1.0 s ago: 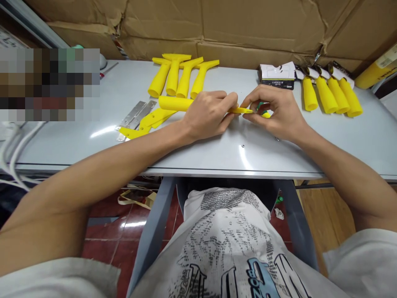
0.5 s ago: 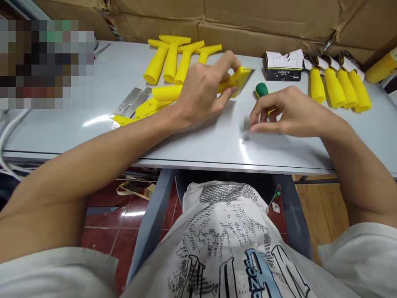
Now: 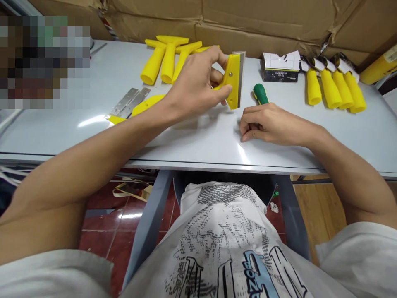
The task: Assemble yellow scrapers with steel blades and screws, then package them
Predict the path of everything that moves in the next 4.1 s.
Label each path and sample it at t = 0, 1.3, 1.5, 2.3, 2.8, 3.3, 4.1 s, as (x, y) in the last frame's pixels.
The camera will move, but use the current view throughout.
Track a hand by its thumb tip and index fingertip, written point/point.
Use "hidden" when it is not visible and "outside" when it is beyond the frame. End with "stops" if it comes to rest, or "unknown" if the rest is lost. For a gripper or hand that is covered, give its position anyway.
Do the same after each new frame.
yellow scraper with steel blade: (217, 88) (231, 110) (229, 109) (228, 110) (226, 107) (232, 97) (234, 101)
left hand: (241, 95)/(232, 79) (250, 115)/(243, 104) (247, 114)/(243, 105) (252, 114)/(242, 106) (247, 107)/(238, 105) (247, 105)/(239, 100) (233, 108)/(233, 103)
right hand: (241, 138)/(246, 139) (240, 106)/(251, 85) (242, 107)/(253, 93) (242, 105)/(251, 82) (243, 103)/(249, 99) (248, 98)/(252, 100) (253, 102)/(252, 110)

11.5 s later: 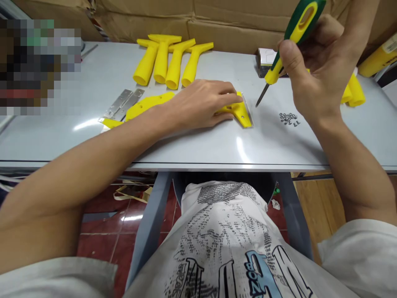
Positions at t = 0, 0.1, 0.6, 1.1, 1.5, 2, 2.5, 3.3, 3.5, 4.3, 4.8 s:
green and yellow screwdriver: (284, 51) (281, 56) (277, 57) (287, 56) (277, 58) (275, 62) (273, 62) (268, 64) (266, 65) (283, 55) (271, 61)
left hand: (234, 115)/(243, 103) (234, 112)/(242, 98) (238, 114)/(240, 110) (237, 114)/(237, 113) stops
right hand: (283, 55)/outside (281, 62)/(312, 3) (270, 65)/(299, 16) (286, 64)/outside (296, 69)/outside (283, 70)/outside (278, 77)/outside unknown

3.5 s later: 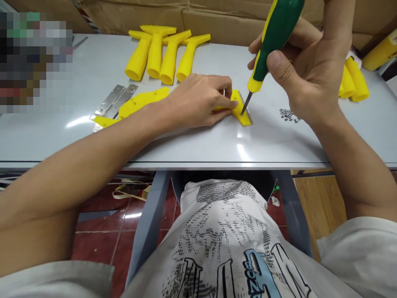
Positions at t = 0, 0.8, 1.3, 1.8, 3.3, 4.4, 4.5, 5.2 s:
green and yellow screwdriver: (266, 52) (285, 41) (271, 48) (270, 49) (270, 52) (273, 49) (274, 50) (288, 36)
right hand: (268, 76)/outside (279, 50)/outside (273, 69)/outside (275, 65)/outside (271, 70)/outside (257, 68)/(301, 1) (258, 66)/outside (272, 43)/outside

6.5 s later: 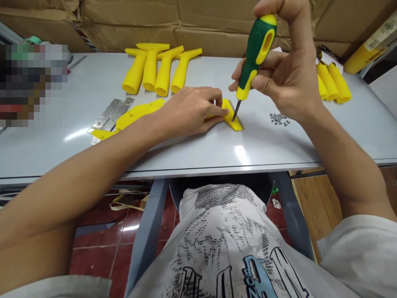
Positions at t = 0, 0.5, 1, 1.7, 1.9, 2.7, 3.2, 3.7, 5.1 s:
yellow scraper with steel blade: (212, 115) (212, 116) (211, 115) (212, 115) (212, 115) (212, 115) (212, 116) (214, 116) (201, 89)
green and yellow screwdriver: (252, 66) (252, 68) (252, 66) (254, 66) (254, 65) (253, 67) (253, 65) (256, 90) (256, 109)
small steel screw: (233, 121) (232, 123) (233, 123) (233, 123) (233, 123) (233, 123) (234, 124) (237, 124) (231, 89)
left hand: (225, 116)/(226, 116) (222, 118)/(228, 117) (224, 117)/(228, 117) (225, 118)/(228, 116) (225, 118)/(228, 117) (224, 118)/(228, 116) (224, 119)/(227, 121) (226, 117)/(227, 115) (226, 91)/(218, 73)
right hand: (249, 91)/(261, 16) (243, 80)/(258, 19) (244, 82)/(260, 5) (251, 80)/(258, 10) (249, 80)/(258, 12) (240, 79)/(257, 24) (238, 82)/(250, 20) (243, 94)/(249, 62) (227, 99)/(239, 103)

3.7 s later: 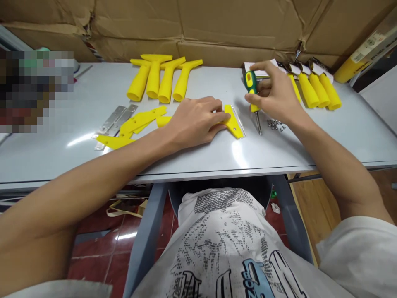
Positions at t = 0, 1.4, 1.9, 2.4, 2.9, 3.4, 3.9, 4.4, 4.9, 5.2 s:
yellow scraper with steel blade: (214, 122) (203, 98) (204, 97) (202, 96) (219, 108) (214, 110) (214, 110) (215, 112) (218, 115) (219, 114)
green and yellow screwdriver: (253, 99) (253, 116) stops
small steel screw: (235, 129) (230, 98) (230, 96) (234, 100) (242, 117) (234, 119) (235, 120) (236, 121) (238, 125) (239, 123)
left hand: (225, 123)/(226, 121) (225, 100)/(218, 84) (225, 98)/(214, 80) (223, 99)/(217, 76) (231, 115)/(230, 96) (230, 114)/(228, 95) (228, 115)/(225, 97) (229, 116)/(227, 99) (233, 120)/(231, 101) (234, 118)/(231, 101)
right hand: (240, 102)/(246, 74) (226, 107)/(237, 110) (226, 108)/(236, 112) (233, 91)/(243, 96) (236, 87)/(247, 93) (272, 113)/(277, 111) (284, 128)/(288, 126) (283, 126)/(290, 123) (236, 105)/(242, 104) (231, 105)/(237, 101)

